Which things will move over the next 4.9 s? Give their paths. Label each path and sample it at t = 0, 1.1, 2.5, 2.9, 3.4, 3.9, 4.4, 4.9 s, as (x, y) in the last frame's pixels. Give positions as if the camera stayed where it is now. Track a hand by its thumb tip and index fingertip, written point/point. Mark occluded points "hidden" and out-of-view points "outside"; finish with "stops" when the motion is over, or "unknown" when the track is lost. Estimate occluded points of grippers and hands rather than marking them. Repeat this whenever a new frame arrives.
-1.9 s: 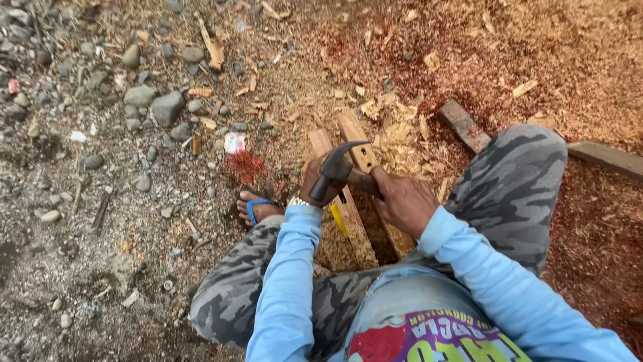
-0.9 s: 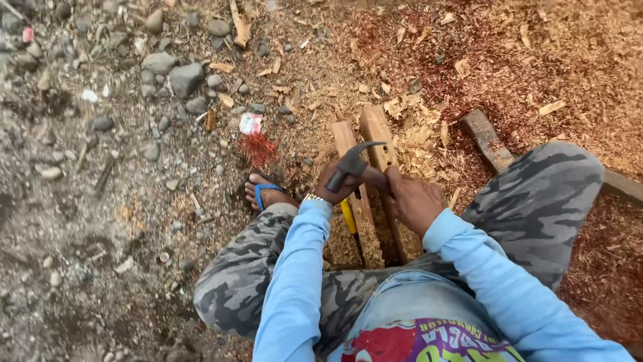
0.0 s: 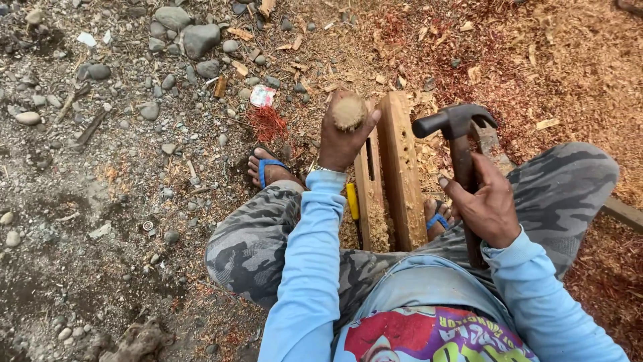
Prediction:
claw hammer with wooden handle: (460, 156) (438, 161) (426, 149) (414, 152) (402, 154) (401, 153) (404, 158) (412, 161)
wooden-handled chisel: (348, 119) (370, 139) (363, 145) (362, 144) (361, 146) (361, 147) (360, 148) (361, 156)
left hand: (378, 115)/(361, 101) (395, 143)/(385, 127) (386, 147)/(381, 137) (359, 132)/(378, 138) (395, 152)/(391, 134) (393, 151)/(393, 140) (361, 155)/(355, 140) (385, 163)/(375, 141)
right hand: (444, 183)/(454, 163) (432, 191)/(446, 162) (430, 179)/(440, 133) (419, 183)/(426, 132) (417, 185)/(415, 137) (414, 182)/(418, 137) (417, 186)/(421, 143) (426, 190)/(424, 141)

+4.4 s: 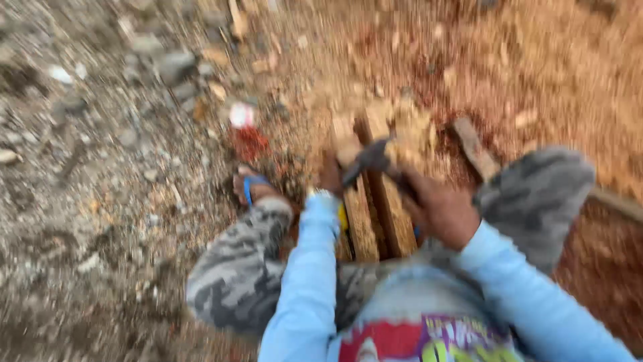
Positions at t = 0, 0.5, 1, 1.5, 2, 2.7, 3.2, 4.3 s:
claw hammer with wooden handle: (389, 171) (395, 177) (381, 182) (386, 178) (382, 177) (387, 172) (404, 173) (386, 195)
wooden-handled chisel: (348, 159) (347, 171) (348, 168) hidden hidden hidden (352, 174) hidden
left hand: (349, 166)/(342, 152) (372, 176)/(359, 156) (377, 173)/(373, 158) (381, 169)/(378, 157) (383, 180)/(373, 152) (381, 171)/(377, 153) (380, 177)/(371, 162) (383, 187)/(377, 170)
right hand: (405, 197)/(404, 155) (412, 204)/(404, 158) (409, 213)/(387, 163) (406, 209)/(392, 161) (407, 203)/(393, 156) (400, 202)/(395, 156) (419, 198)/(415, 151) (408, 217)/(393, 170)

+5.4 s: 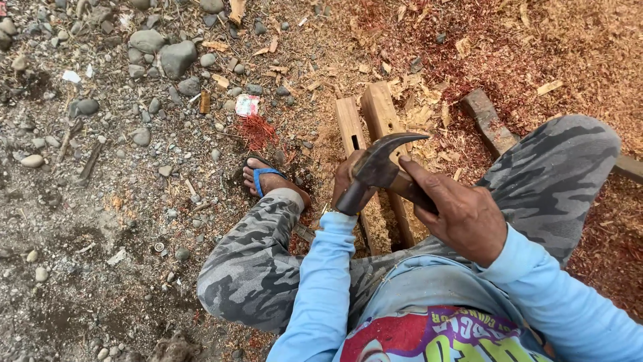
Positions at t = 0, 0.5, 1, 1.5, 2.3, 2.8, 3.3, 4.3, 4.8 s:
claw hammer with wooden handle: (396, 180) (388, 179) (386, 177) (391, 179) (400, 167) (411, 177) (410, 173) (412, 171) (388, 171)
wooden-handled chisel: (351, 169) hidden hidden hidden (350, 137) (349, 134) (364, 131) (363, 149) (342, 164)
left hand: (385, 177)/(378, 161) (386, 174)/(380, 158) (384, 165)/(382, 158) (381, 168)/(375, 152) (370, 133)/(360, 130) (367, 126)/(358, 130) (374, 130)/(362, 124) (377, 153)/(375, 157) (376, 164)/(372, 151)
right hand: (416, 209)/(407, 157) (409, 205)/(397, 162) (408, 203)/(397, 161) (399, 204)/(397, 157) (406, 197)/(415, 170) (414, 210)/(424, 179) (419, 205)/(436, 196) (411, 196)/(430, 182) (409, 198)/(417, 184)

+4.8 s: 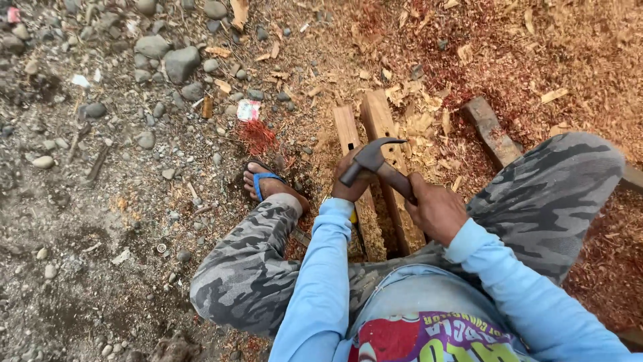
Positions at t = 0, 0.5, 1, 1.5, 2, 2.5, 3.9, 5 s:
claw hammer with wooden handle: (387, 173) (456, 157) (455, 168) (457, 167) (477, 169) (469, 168) (456, 161) (437, 182)
wooden-handled chisel: (335, 170) (318, 181) (351, 238) stops
yellow-handled chisel: (354, 217) (354, 217) (343, 187) (305, 121) (350, 134) (343, 118) (347, 85) (362, 158)
left hand: (377, 165)/(373, 151) (322, 155)/(297, 147) (343, 190)/(333, 178) (288, 114)/(294, 109) (364, 124)/(358, 139) (355, 116)/(352, 120) (354, 89)/(352, 100) (375, 143)/(364, 157)
right hand: (408, 201)/(416, 186) (445, 192)/(458, 177) (445, 198)/(455, 180) (443, 197)/(459, 178) (460, 201)/(475, 179) (452, 201)/(468, 184) (447, 198)/(456, 183) (431, 221)/(435, 199)

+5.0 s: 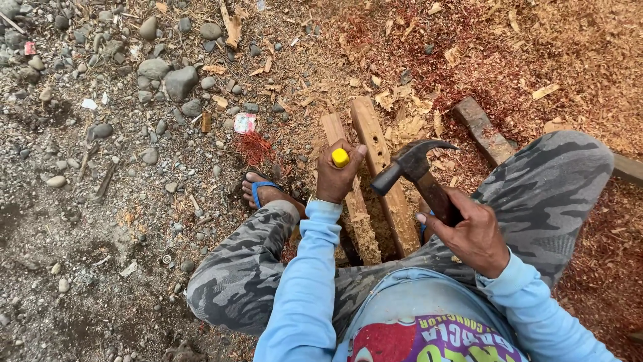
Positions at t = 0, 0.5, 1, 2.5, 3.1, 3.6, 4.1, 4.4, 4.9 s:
claw hammer with wooden handle: (425, 183) (388, 187) (380, 192) (414, 173) (421, 186) (387, 186) (387, 189) (395, 176) (409, 175)
yellow-handled chisel: (341, 161) hidden hidden (360, 207) (365, 181) (366, 191) (365, 193) (354, 149) (345, 172)
left hand: (364, 148)/(354, 163) (379, 181)/(379, 166) (376, 182)/(370, 165) (374, 205)/(378, 195) (384, 181)/(386, 179) (378, 195)/(380, 185) (374, 185)/(378, 185) (377, 150)/(379, 144) (369, 164)/(367, 157)
right hand: (421, 222)/(424, 200) (409, 215)/(406, 177) (403, 227)/(390, 179) (415, 199)/(421, 181) (418, 209)/(428, 172) (408, 217)/(402, 171) (406, 216)/(399, 176) (408, 208)/(404, 166) (415, 204)/(416, 171)

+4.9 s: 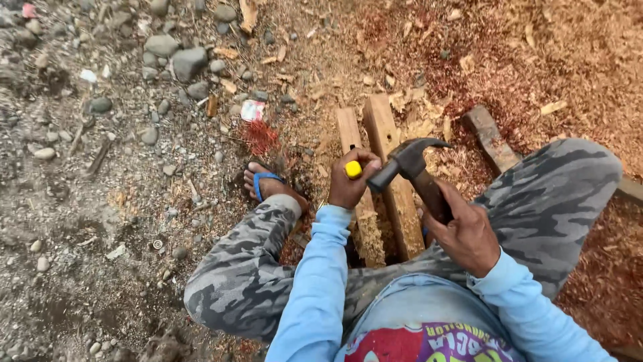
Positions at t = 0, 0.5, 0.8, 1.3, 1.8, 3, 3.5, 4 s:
claw hammer with wooden handle: (422, 181) (389, 206) (375, 193) (423, 174) (443, 152) (433, 153) (408, 107) (364, 77)
yellow-handled chisel: (354, 171) (357, 187) (357, 178) (358, 164) (349, 123) (342, 130) (342, 122) (343, 117)
left hand: (380, 165)/(378, 158) (379, 184)/(371, 184) (369, 178)/(368, 171) (374, 153)/(370, 160) (365, 118)/(359, 123) (338, 103)/(339, 96) (362, 115)/(356, 113) (358, 111)/(355, 114)
right hand: (426, 212)/(431, 177) (399, 216)/(393, 176) (398, 218)/(380, 172) (433, 209)/(433, 165) (439, 189)/(453, 144) (431, 182)/(447, 139) (415, 145)/(426, 100) (382, 101)/(376, 76)

